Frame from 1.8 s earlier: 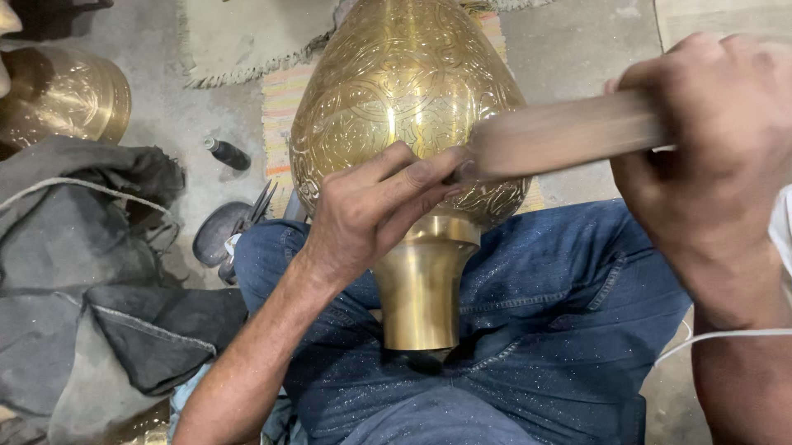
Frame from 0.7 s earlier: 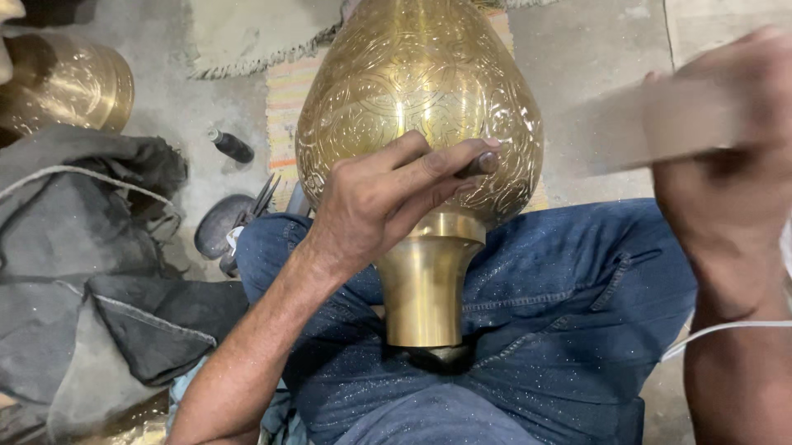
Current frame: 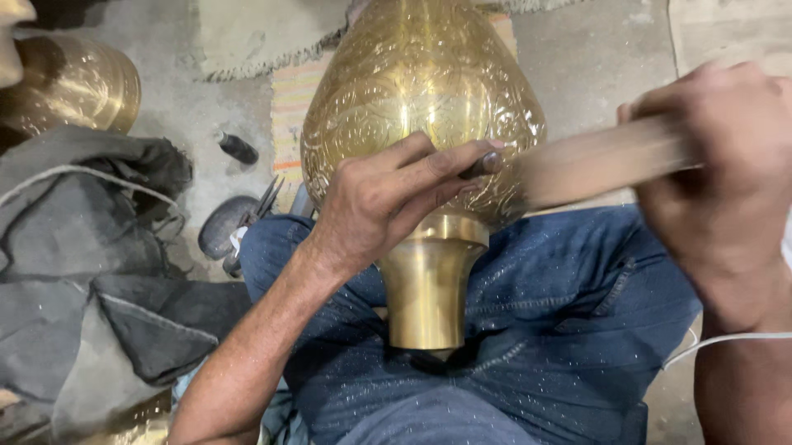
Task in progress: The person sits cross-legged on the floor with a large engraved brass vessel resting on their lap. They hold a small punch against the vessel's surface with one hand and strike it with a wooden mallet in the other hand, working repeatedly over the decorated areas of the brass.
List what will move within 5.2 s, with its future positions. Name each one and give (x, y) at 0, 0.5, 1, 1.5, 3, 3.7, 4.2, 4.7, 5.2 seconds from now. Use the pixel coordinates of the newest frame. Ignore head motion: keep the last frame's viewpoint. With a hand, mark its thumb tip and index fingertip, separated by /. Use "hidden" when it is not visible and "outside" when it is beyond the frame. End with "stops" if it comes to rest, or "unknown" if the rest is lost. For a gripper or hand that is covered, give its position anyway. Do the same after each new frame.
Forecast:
small metal punch: (480, 166) (474, 168) (306, 131) (450, 152) (403, 162) (408, 160) stops
flat wooden mallet: (625, 156) (602, 152) (576, 145) (569, 114) (400, 37) outside outside (414, 42) (440, 80)
left hand: (465, 197)/(486, 146) (461, 195)/(479, 147) (328, 141)/(307, 108) (457, 178)/(452, 132) (428, 167)/(397, 151) (430, 164)/(399, 139) (433, 164)/(406, 139) (429, 167)/(401, 147) (430, 166)/(405, 141)
right hand: (629, 132)/(637, 126) (615, 147)/(630, 134) (593, 160)/(603, 135) (591, 122)/(607, 102) (532, 29)/(522, 10) (533, 24)/(523, 7) (531, 19)/(520, 5) (524, 21)/(513, 5) (524, 20)/(513, 6)

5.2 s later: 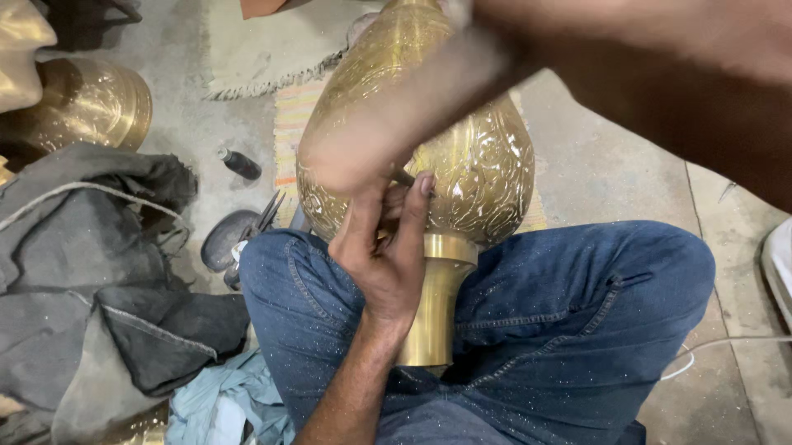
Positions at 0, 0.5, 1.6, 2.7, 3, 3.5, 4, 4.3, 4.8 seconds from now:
flat wooden mallet: (427, 105) (466, 95) (467, 131) (478, 96) (519, 40) (514, 71) (490, 127) (491, 129) (489, 141)
left hand: (421, 185)/(397, 161) (425, 186)/(401, 159) (424, 190)/(405, 171) (428, 191)/(406, 162) (431, 194)/(410, 161) (430, 194)/(410, 166) (432, 193)/(418, 166) (432, 195)/(424, 172) (428, 194)/(416, 170)
right hand: (504, 51)/(494, 38) (520, 54)/(513, 42) (528, 66)/(511, 46) (535, 76)/(544, 65) (543, 98)/(555, 87) (561, 71)/(576, 82) (549, 57)/(553, 65) (586, 92)/(596, 86) (541, 73)/(539, 77)

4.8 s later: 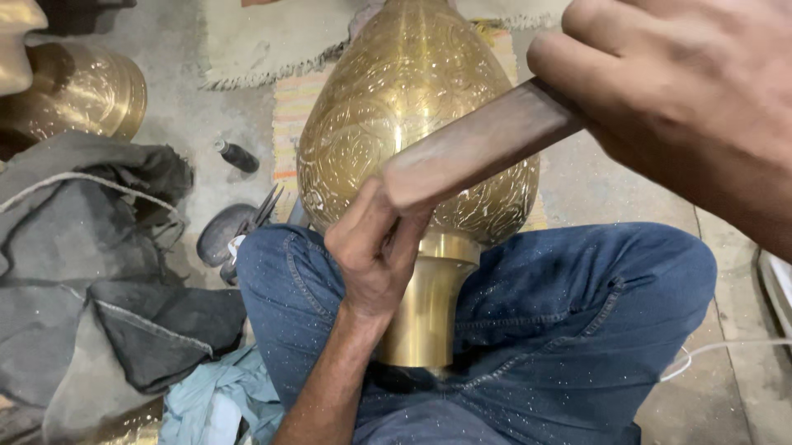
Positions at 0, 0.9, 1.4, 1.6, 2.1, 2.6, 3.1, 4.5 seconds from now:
small metal punch: hidden (422, 180) (424, 179) (422, 180) (354, 173) (283, 166) (422, 177) hidden
flat wooden mallet: (495, 140) (563, 45) (604, 47) (558, 85) (525, 128) (559, 104) (554, 146) (402, 208)
left hand: (431, 192)/(420, 168) (433, 191)/(420, 163) (427, 197)/(418, 167) (427, 191)/(421, 170) (434, 193)/(426, 157) (317, 169)/(297, 139) (437, 199)/(426, 159) (418, 225)/(402, 207)
right hand: (552, 71)/(549, 75) (575, 78)/(577, 73) (574, 87)/(595, 81) (571, 78)/(577, 65) (574, 125)/(591, 81) (598, 111)/(617, 88) (574, 178)/(592, 148) (521, 118)/(508, 81)

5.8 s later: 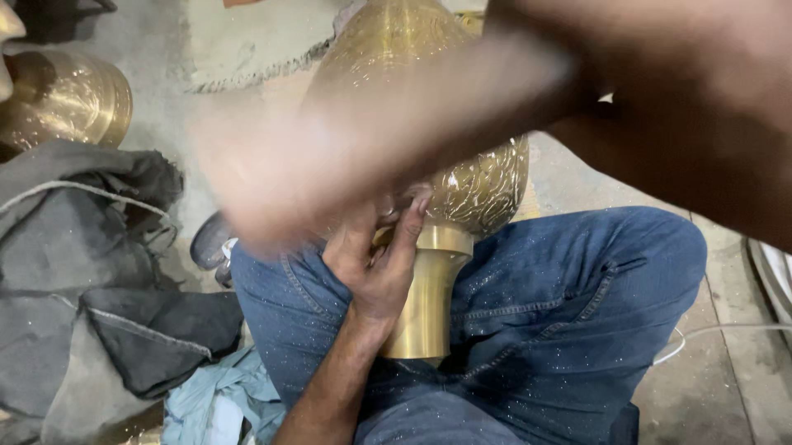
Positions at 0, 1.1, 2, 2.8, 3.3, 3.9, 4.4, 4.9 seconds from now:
flat wooden mallet: (408, 130) (456, 151) (439, 156) (459, 159) (423, 160) (438, 163) (430, 143) (419, 176)
left hand: (417, 204)/(398, 191) (417, 207)/(405, 200) (415, 214)/(401, 200) (415, 217)/(397, 201) (413, 220)/(401, 211) (416, 215)/(397, 209) stops
right hand: (527, 78)/(518, 57) (522, 69)/(507, 52) (536, 78)/(532, 55) (525, 95)/(527, 71) (512, 106)/(521, 74) (505, 108)/(519, 78) (486, 111)/(489, 73) (528, 96)/(526, 80)

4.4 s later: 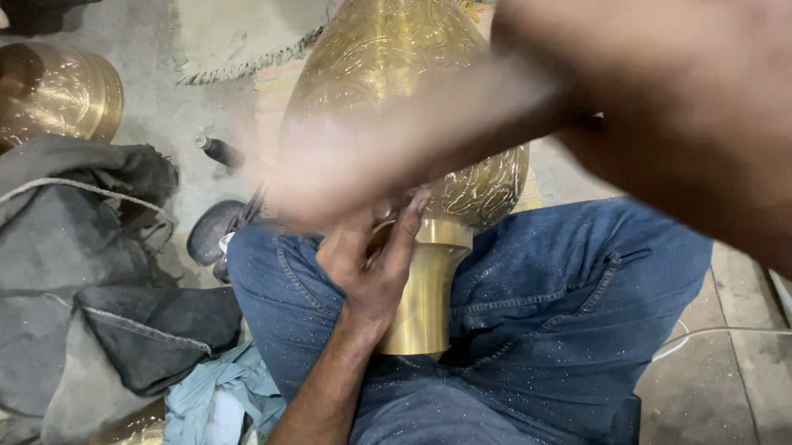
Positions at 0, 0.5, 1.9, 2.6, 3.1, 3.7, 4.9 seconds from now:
small metal punch: (401, 200) hidden hidden hidden hidden (391, 186) hidden
flat wooden mallet: (427, 133) (417, 168) (460, 160) (455, 179) (480, 171) (541, 134) (489, 211)
left hand: (414, 205)/(394, 198) (414, 209)/(395, 197) (417, 220)/(397, 206) (416, 222)/(396, 210) (370, 210)/(356, 207) (405, 191)/(379, 160) (412, 222)/(403, 189)
right hand: (485, 99)/(488, 58) (529, 82)/(526, 65) (555, 103)/(560, 86) (545, 116)/(551, 96) (575, 102)/(583, 99) (566, 153)/(580, 138) (564, 140)/(580, 125)

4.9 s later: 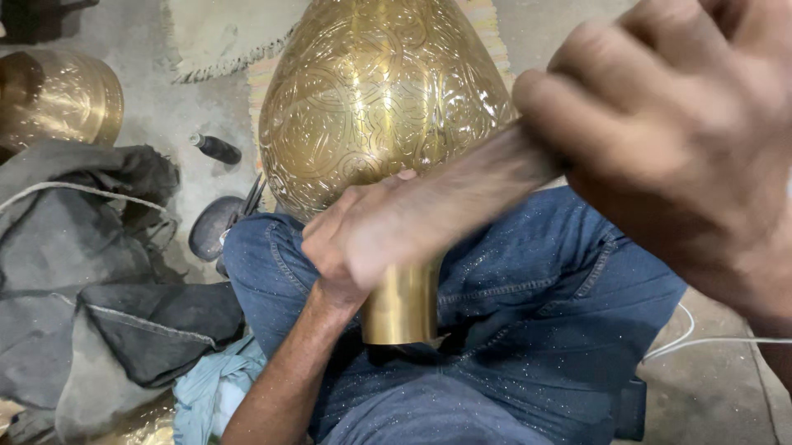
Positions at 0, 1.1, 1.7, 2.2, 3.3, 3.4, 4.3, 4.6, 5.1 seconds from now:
small metal punch: hidden hidden hidden hidden (359, 175) (342, 168) (231, 155) (230, 165) (237, 162)
flat wooden mallet: (470, 195) (497, 203) (485, 175) (481, 194) (541, 126) (529, 126) (546, 130) (550, 121) (533, 100)
left hand: (401, 210)/(389, 177) (401, 218)/(385, 204) (398, 210)/(389, 191) (414, 208)/(403, 179) (383, 172)/(353, 147) (371, 171)/(333, 146) (250, 146)/(219, 131) (234, 161)/(211, 151) (237, 156)/(218, 144)
right hand: (545, 117)/(557, 99) (549, 101)/(546, 87) (554, 116)/(558, 100) (545, 139)/(557, 118) (563, 143)/(578, 125) (559, 148)/(573, 124) (519, 145)/(531, 118) (512, 148)/(527, 129) (499, 134)/(519, 95)

